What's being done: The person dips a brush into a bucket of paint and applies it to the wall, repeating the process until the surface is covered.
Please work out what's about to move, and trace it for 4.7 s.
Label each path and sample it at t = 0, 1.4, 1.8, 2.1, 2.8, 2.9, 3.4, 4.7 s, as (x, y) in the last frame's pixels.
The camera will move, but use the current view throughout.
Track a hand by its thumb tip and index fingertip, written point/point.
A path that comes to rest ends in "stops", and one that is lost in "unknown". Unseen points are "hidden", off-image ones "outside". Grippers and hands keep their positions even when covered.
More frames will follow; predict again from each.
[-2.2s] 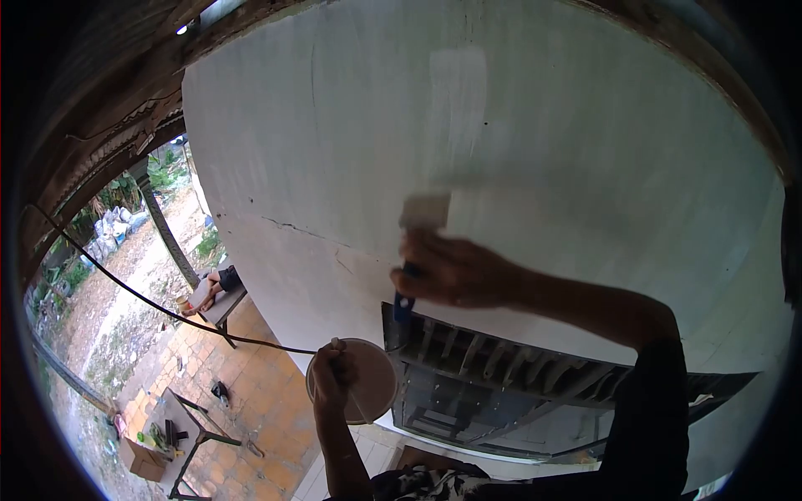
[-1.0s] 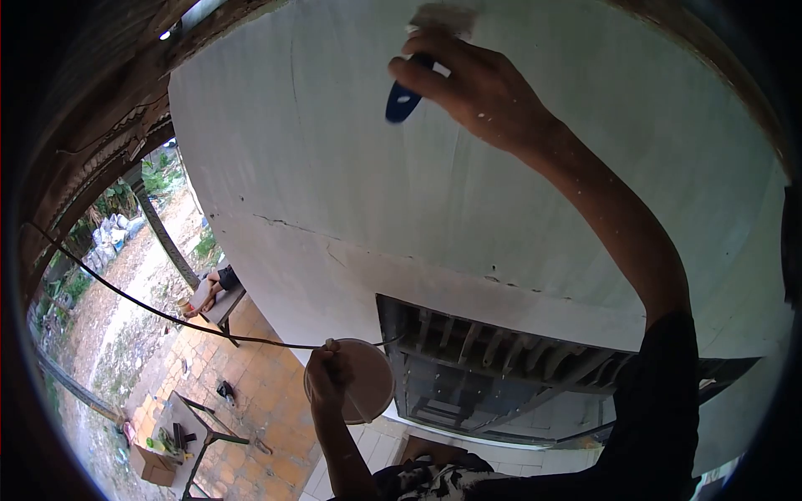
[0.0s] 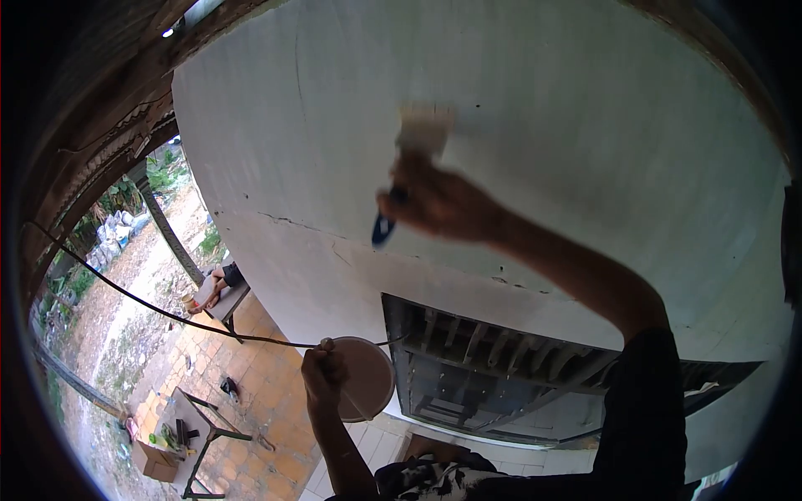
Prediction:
wide paintbrush with blue handle: (411, 163) (567, 265) (582, 165) (533, 293) (538, 266) (514, 330) (613, 61) (515, 368)
small paint bucket: (351, 378) (398, 381) (407, 381) (412, 375) (423, 377) (423, 377) (415, 381) (420, 384)
left hand: (322, 348)/(328, 348) (368, 349)/(376, 352) (378, 346)/(384, 349) (384, 346)/(389, 347) (397, 343)/(402, 345) (399, 344)/(403, 347) (392, 350)/(396, 353) (401, 354)/(406, 355)
right hand: (403, 204)/(391, 203) (564, 311)/(581, 278) (567, 221)/(590, 181) (519, 333)/(540, 305) (524, 311)/(547, 279) (502, 359)/(522, 333) (603, 115)/(618, 73) (509, 394)/(527, 372)

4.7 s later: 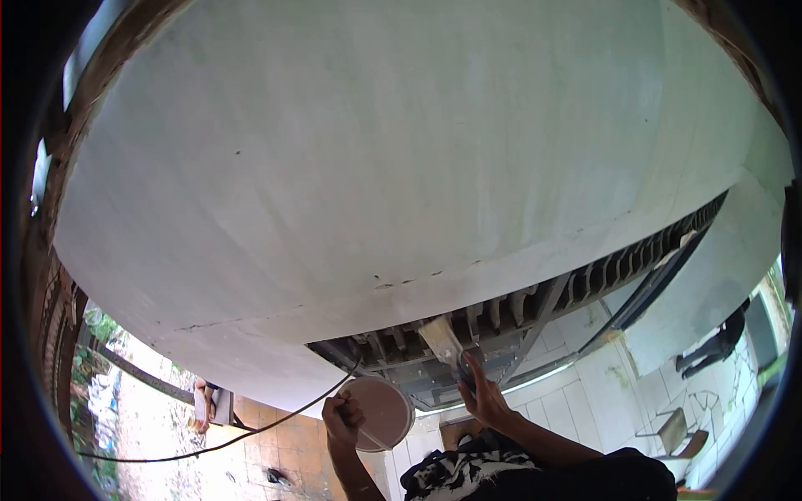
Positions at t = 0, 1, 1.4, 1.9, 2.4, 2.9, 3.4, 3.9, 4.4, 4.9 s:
wide paintbrush with blue handle: (452, 357) (519, 346) (528, 341) (538, 335) (549, 329) (542, 359) (531, 369) (545, 319) (585, 58) (549, 249)
small paint bucket: (375, 415) (492, 355) (505, 361) (499, 357) (503, 352) (511, 350) (499, 354) (473, 369) (454, 379) (448, 379)
left hand: (341, 397)/(346, 396) (475, 324)/(479, 325) (502, 318)/(506, 320) (496, 320)/(499, 323) (490, 320)/(493, 320) (494, 323)/(496, 325) (481, 331)/(482, 334) (448, 348)/(453, 349) (430, 357)/(434, 357) (425, 359)/(430, 360)
right hand: (463, 383)/(467, 356) (533, 347)/(532, 341) (497, 346)/(489, 338) (511, 352)/(507, 342) (569, 352)/(568, 337) (560, 383)/(559, 361) (556, 391)/(547, 372) (561, 348)/(564, 320) (601, 119)/(604, 78) (556, 292)/(563, 261)

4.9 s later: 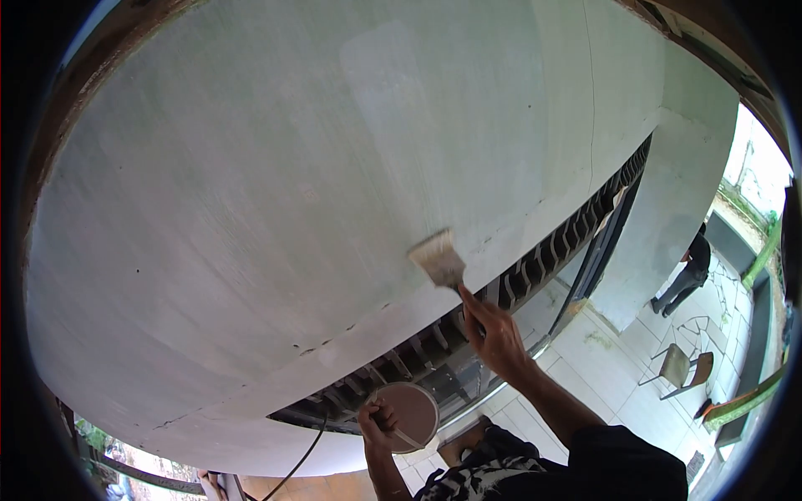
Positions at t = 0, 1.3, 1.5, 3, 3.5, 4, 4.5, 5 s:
wide paintbrush with blue handle: (450, 276) (469, 19) (403, 20) (372, 72) (470, 300) (466, 312) (359, 175) (373, 261)
small paint bucket: (402, 417) (402, 428) (404, 428) (391, 424) (391, 423) (388, 423) (390, 432) (388, 431)
left hand: (374, 405)/(378, 404) (372, 411)/(378, 412) (374, 411)/(379, 412) (361, 413)/(364, 414) (361, 410)/(366, 410) (359, 412)/(362, 413) (362, 417)/(365, 419) (358, 420)/(361, 420)
right hand: (471, 314)/(467, 284) (497, 87)/(491, 47) (439, 74)/(429, 38) (409, 140)/(398, 91) (483, 328)/(481, 305) (478, 335)/(475, 314) (390, 244)/(377, 191) (410, 312)/(397, 270)

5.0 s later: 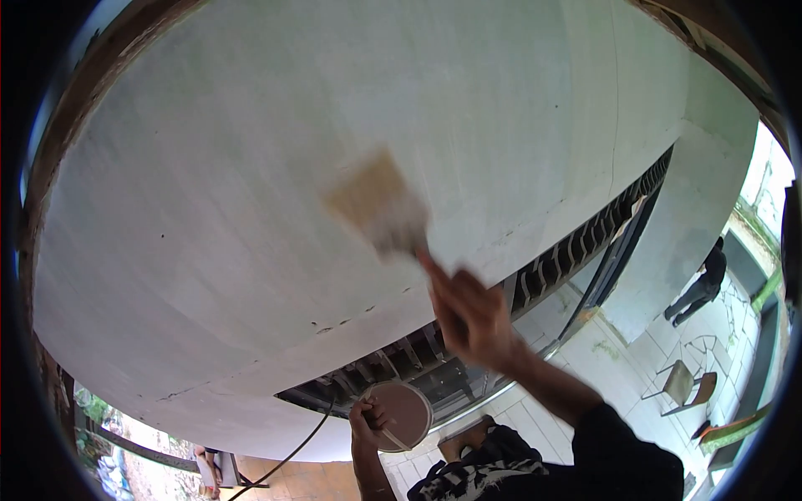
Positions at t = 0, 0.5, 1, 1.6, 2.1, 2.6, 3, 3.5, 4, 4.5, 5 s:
wide paintbrush with blue handle: (405, 238) (455, 326) (451, 323) (453, 333) (365, 183) (410, 289) (414, 303) (321, 186) (388, 332) (391, 326) (435, 369)
small paint bucket: (396, 417) (399, 418) (404, 407) (404, 419) (397, 417) (396, 422) (395, 424) (389, 426) (383, 429) (384, 424) (383, 410)
right hand: (435, 291)/(429, 246) (467, 348)/(466, 327) (458, 349)/(459, 328) (462, 345)/(460, 362) (384, 222)/(392, 257) (427, 311)/(427, 337) (425, 322)/(427, 344) (338, 241)/(340, 248) (399, 354)/(400, 363) (400, 346)/(401, 359) (465, 370)/(462, 356)

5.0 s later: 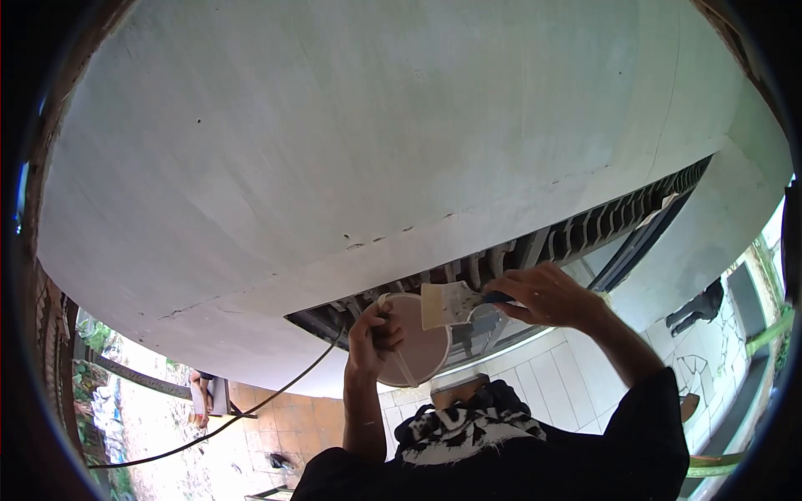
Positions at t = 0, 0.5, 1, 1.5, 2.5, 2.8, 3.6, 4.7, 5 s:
wide paintbrush with blue handle: (469, 301) (458, 305) (447, 310) (444, 241) (434, 342) (434, 342) (416, 194) (364, 1) outside
small paint bucket: (406, 339) (425, 335) (416, 343) (395, 338) (387, 351) (389, 347) (379, 357) (368, 368) (371, 365)
left hand: (381, 317)/(389, 310) (402, 307)/(412, 301) (395, 315)/(400, 310) (374, 314)/(379, 308) (354, 330)/(360, 325) (357, 327)/(361, 322) (344, 340)/(350, 334) (340, 346)/(342, 343) (339, 346)/(341, 343)
right hand: (500, 307)/(498, 291) (422, 330)/(428, 327) (475, 309)/(467, 301) (497, 257)/(492, 234) (469, 358)/(455, 341) (468, 357)/(459, 341) (431, 247)/(431, 210) (424, 84)/(395, 15) (366, 8)/outside

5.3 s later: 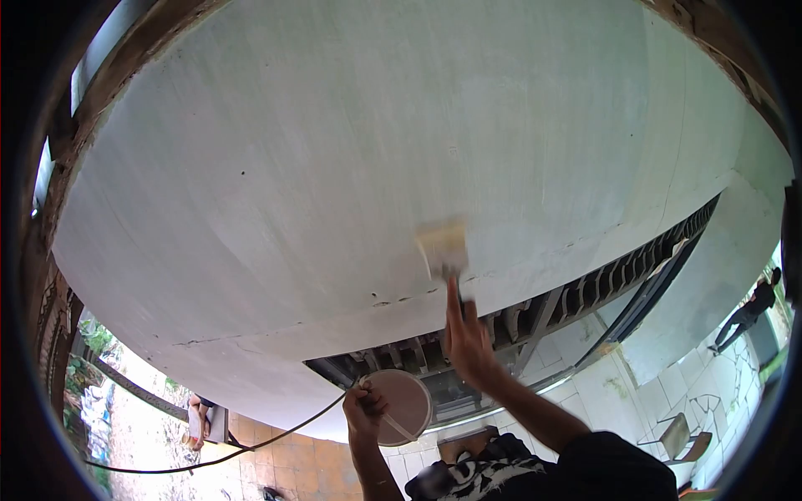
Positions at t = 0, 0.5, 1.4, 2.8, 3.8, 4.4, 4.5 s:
wide paintbrush with blue handle: (447, 267) (366, 27) (341, 58) (524, 283) (540, 370) (613, 281) (610, 261)
small paint bucket: (393, 407) (387, 411) (376, 414) (429, 399) (458, 397) (504, 382) (511, 377)
left hand: (363, 390)/(367, 388) (362, 395)/(364, 392) (349, 399)/(353, 397) (398, 380)/(400, 378) (438, 377)/(440, 377) (479, 366)/(480, 367) (486, 363)/(486, 364)
right hand: (453, 322)/(456, 283) (392, 126)/(388, 58) (378, 158)/(363, 85) (527, 323)/(532, 296) (542, 391)/(550, 375) (617, 287)/(607, 305) (615, 270)/(607, 291)

